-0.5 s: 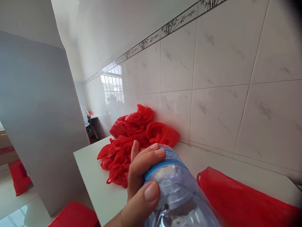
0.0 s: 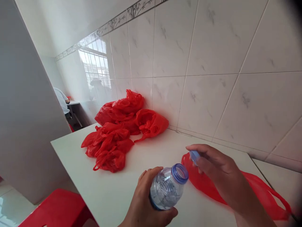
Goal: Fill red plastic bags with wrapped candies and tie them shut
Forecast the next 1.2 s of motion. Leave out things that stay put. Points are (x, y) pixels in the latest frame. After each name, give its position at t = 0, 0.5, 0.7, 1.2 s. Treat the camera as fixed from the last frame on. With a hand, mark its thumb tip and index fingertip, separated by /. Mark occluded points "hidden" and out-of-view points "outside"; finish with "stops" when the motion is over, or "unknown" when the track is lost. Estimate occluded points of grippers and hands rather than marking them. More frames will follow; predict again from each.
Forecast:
clear plastic water bottle: (167, 187) (167, 192) (166, 191) (162, 194)
blue bottle cap: (194, 156) (182, 178) (180, 177) (175, 177)
left hand: (166, 207)/(162, 171) (164, 214)/(165, 178) (161, 209)/(162, 176) (157, 210)/(158, 178)
right hand: (194, 156)/(187, 152) (183, 184)/(173, 168) (180, 184)/(177, 177) (166, 176)/(184, 183)

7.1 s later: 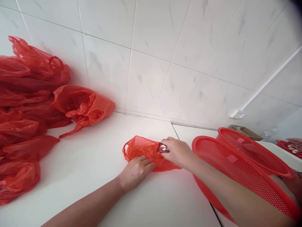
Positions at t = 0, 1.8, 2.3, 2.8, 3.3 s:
red plastic bag: (149, 153) (152, 153) (150, 156) (150, 155) (155, 140)
handful of wrapped candies: (163, 148) (149, 152) (149, 152) (148, 152) hidden
small red wrapped candy: hidden (213, 148) (159, 152) (158, 154) hidden
left hand: (148, 167)/(151, 171) (153, 169)/(156, 171) (133, 146)/(128, 133) (134, 137)/(131, 130) (131, 102)/(126, 87)
right hand: (165, 153)/(163, 149) (216, 151)/(217, 152) (157, 153)/(159, 151) (169, 149)/(170, 148) (200, 112)/(198, 114)

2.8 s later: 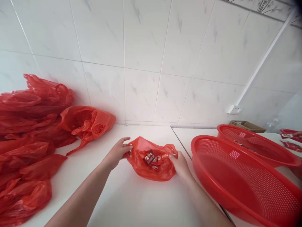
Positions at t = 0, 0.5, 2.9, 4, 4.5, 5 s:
red plastic bag: (152, 160) (152, 144) (154, 154) (156, 153) (148, 154) (156, 156)
left hand: (135, 145)/(132, 138) (127, 114)/(122, 102) unknown
right hand: (170, 153)/(171, 152) (188, 115)/(187, 116) (150, 136)/(151, 137) (155, 139)/(149, 130) (164, 138)/(163, 133) (166, 138)/(166, 136)

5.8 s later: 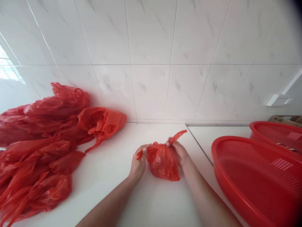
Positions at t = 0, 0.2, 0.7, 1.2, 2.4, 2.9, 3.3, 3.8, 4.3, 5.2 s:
red plastic bag: (163, 161) (163, 164) (160, 170) (163, 172) (163, 173) (162, 174) (163, 175) (163, 174) (165, 175) hidden
left hand: (146, 148)/(151, 144) (146, 148)/(152, 146) (145, 146)/(147, 147) (156, 158)/(153, 151) (153, 156)/(158, 156) (151, 157)/(157, 156) (150, 160)/(151, 163) (153, 160)/(154, 162) (158, 169)/(159, 174) unknown
right hand: (171, 140)/(171, 142) (167, 141)/(168, 143) (155, 150)/(149, 148) (152, 152)/(149, 155) (157, 150)/(159, 153) (154, 159)/(154, 153) (156, 160)/(154, 155) (158, 157)/(153, 156) (160, 156)/(159, 151) (170, 144)/(169, 143)

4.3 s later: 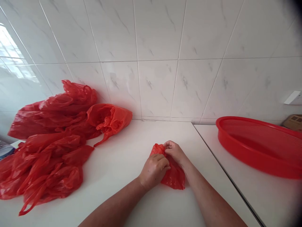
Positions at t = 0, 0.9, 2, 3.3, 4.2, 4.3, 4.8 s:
red plastic bag: (171, 172) hidden (89, 154) stops
red plastic bag: hidden hidden hidden (167, 158) (166, 146) (162, 143) (170, 140)
right hand: (167, 153)/(165, 148) (176, 141)/(175, 141) (175, 141)/(174, 140) (172, 143)/(175, 133) (182, 144)/(181, 140) (186, 143)/(186, 140) (200, 140)/(201, 139)

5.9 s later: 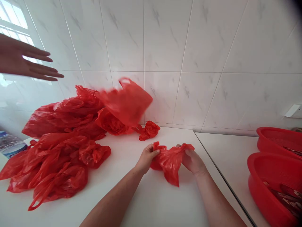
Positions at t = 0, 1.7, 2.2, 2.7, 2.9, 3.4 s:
red plastic bag: (172, 161) (173, 157) (169, 164) (175, 168) (177, 169) (175, 162)
left hand: (161, 151)/(160, 150) (148, 146)/(147, 146) (154, 166)/(158, 157) (155, 167)/(161, 165) (161, 167)/(165, 161) (164, 176)/(170, 183)
right hand: (184, 149)/(180, 150) (179, 158)/(176, 157) (179, 174)/(173, 161) (193, 155)/(187, 155) (191, 156)/(185, 153) (184, 158)/(182, 154)

